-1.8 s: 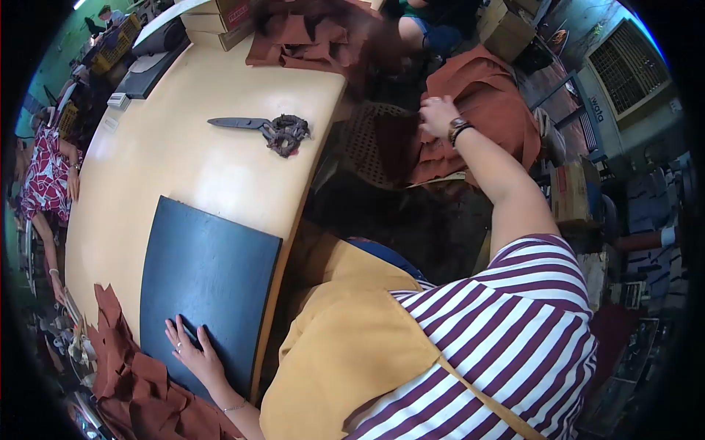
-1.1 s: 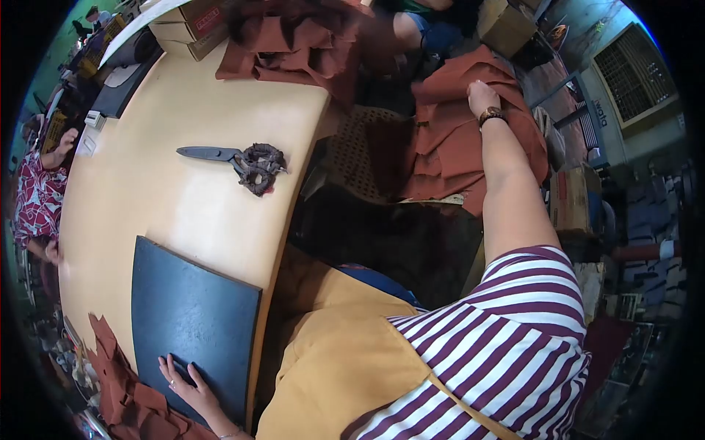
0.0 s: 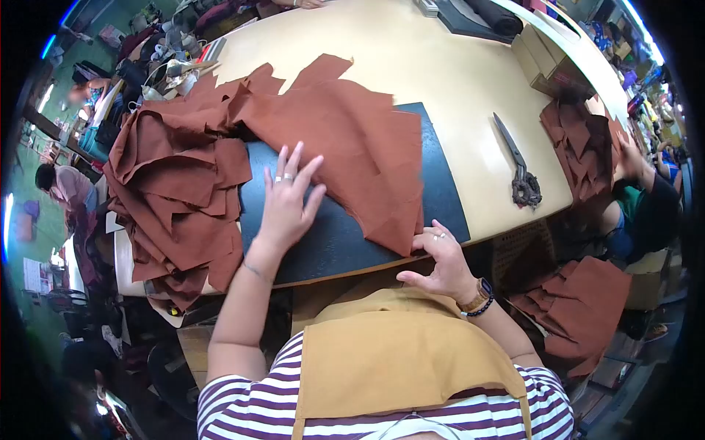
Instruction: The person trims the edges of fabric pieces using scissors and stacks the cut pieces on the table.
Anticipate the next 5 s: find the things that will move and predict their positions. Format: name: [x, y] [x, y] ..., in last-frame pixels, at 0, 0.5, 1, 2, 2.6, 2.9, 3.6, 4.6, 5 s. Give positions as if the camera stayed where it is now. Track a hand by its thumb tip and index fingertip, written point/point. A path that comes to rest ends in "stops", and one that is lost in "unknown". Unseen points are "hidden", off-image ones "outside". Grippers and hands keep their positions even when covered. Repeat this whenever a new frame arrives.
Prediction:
large scissors with cloth-wrapped handles: [518, 167] [518, 167] [518, 167] [512, 152] [518, 161] [500, 211] [453, 243] [457, 245] [458, 247]
rust-brown fabric piece with two straps: [342, 143] [353, 135] [399, 134] [308, 136] [297, 131] [301, 132] [293, 143] hidden hidden
left hand: [321, 189]/[319, 160] [362, 104]/[360, 86] [364, 80]/[363, 75] [340, 184]/[313, 143] [395, 187]/[405, 154] [410, 174]/[418, 155] [397, 226]/[401, 181] unknown
right hand: [404, 270]/[414, 251] [422, 226]/[434, 219] [541, 207]/[545, 194] [510, 172]/[517, 158] [518, 184]/[521, 189] [510, 224]/[500, 238] [463, 264]/[455, 278] [463, 270]/[458, 280] [459, 274]/[456, 280]

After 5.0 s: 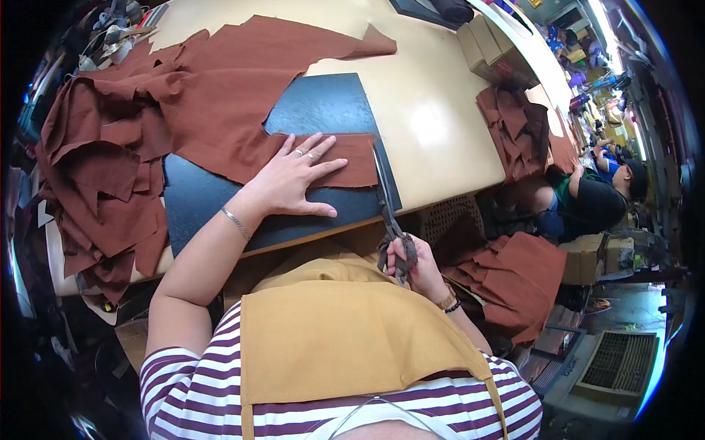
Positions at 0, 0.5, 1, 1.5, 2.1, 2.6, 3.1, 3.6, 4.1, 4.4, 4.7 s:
large scissors with cloth-wrapped handles: [390, 218] [390, 212] [412, 208] [460, 198] [425, 208] [405, 223] [421, 234] [404, 230] [375, 210] stops
rust-brown fabric piece with two straps: hidden hidden [236, 95] [298, 93] [232, 63] [236, 78] [236, 75] [252, 66] [270, 58] stops
right hand: [395, 243]/[392, 249] [394, 232]/[388, 242] [425, 225]/[405, 236] [489, 216]/[459, 215] [434, 230]/[429, 243] [441, 241]/[429, 254] [461, 252]/[444, 264] [431, 255]/[417, 269] [392, 225]/[372, 245] [374, 220]/[360, 239] [368, 225]/[358, 228]

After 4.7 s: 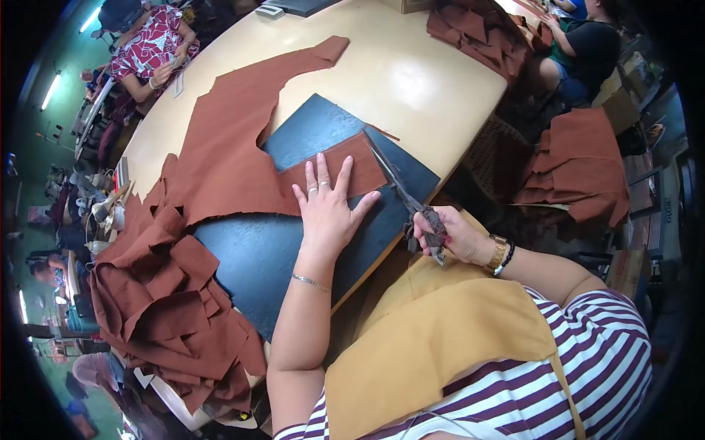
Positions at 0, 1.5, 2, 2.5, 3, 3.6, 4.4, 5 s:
large scissors with cloth-wrapped handles: [410, 201] [416, 200] [425, 206] [454, 211] [455, 219] [453, 216] [459, 215] [452, 212]
rust-brown fabric piece with two straps: [226, 143] [234, 142] [237, 139] [241, 149] [249, 143] [250, 146] stops
left hand: [375, 195]/[346, 158] [384, 208]/[353, 162] [381, 203]/[353, 161] [372, 238]/[365, 199] [358, 235]/[325, 193] [358, 238]/[325, 194] [357, 238]/[315, 192] unknown
right hand: [416, 219]/[410, 227] [422, 221]/[418, 228] [435, 218]/[436, 238] [487, 217]/[489, 239] [479, 232]/[486, 239] [479, 235]/[484, 240] [488, 237]/[491, 241] [481, 234]/[486, 239]

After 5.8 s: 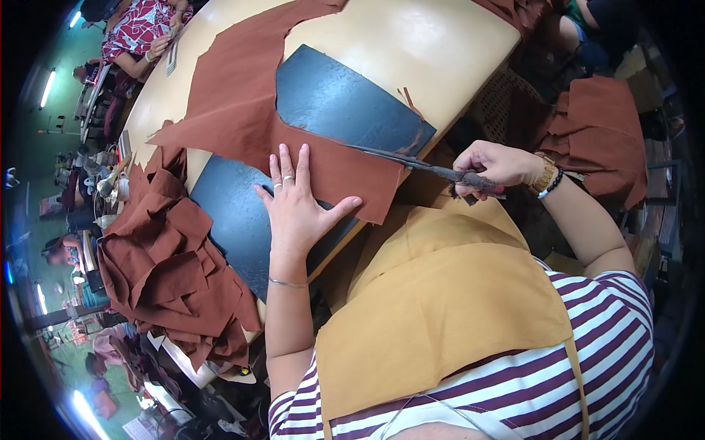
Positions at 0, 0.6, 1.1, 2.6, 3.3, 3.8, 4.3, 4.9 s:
large scissors with cloth-wrapped handles: [427, 167] [417, 165] [408, 165] [397, 166] [408, 171] [404, 172] [401, 173] [398, 174]
rust-brown fabric piece with two straps: [237, 104] [237, 105] [240, 105] [252, 110] hidden hidden hidden hidden
left hand: [358, 203]/[301, 148] [355, 200]/[302, 148] [339, 187]/[290, 149] [360, 205]/[304, 161] unknown
right hand: [456, 191]/[466, 197] [441, 188]/[455, 195] [431, 186]/[443, 194] [420, 189]/[433, 192] [434, 192]/[447, 198] [429, 193]/[439, 199] [425, 197]/[435, 203] [419, 197]/[432, 203]

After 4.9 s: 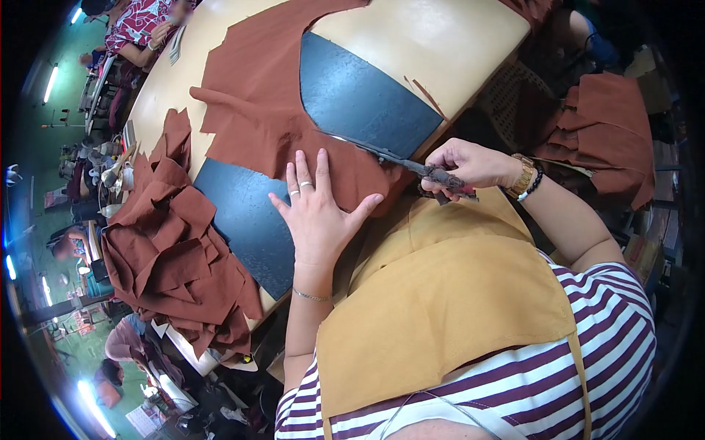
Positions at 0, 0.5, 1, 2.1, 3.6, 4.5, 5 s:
large scissors with cloth-wrapped handles: [403, 163] [400, 165] [407, 163] [403, 163] [397, 167] [390, 161] [387, 157]
rust-brown fabric piece with two straps: hidden [263, 103] [262, 108] [280, 166] [276, 159] hidden hidden
right hand: [424, 187]/[437, 193] [422, 191]/[427, 200] [426, 182]/[432, 198] [434, 157]/[434, 188] [414, 189]/[418, 200] [408, 174]/[418, 189] [406, 170]/[417, 185]

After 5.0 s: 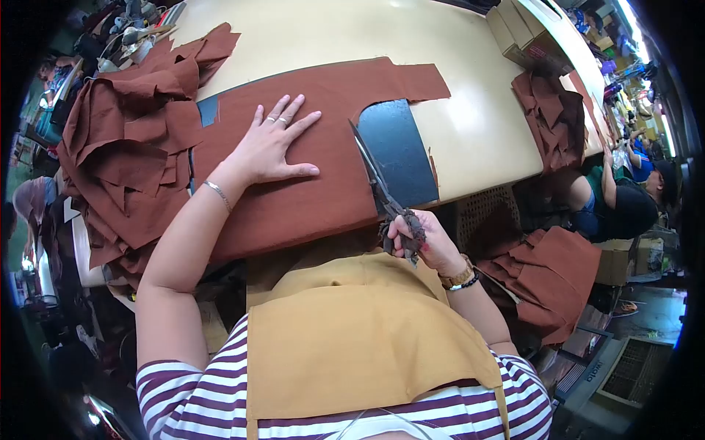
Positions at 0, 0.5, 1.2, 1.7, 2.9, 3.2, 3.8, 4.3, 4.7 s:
rust-brown fabric piece with two straps: hidden hidden [308, 174] [312, 182] [308, 171] [309, 178] [312, 189] [317, 200] [321, 210]

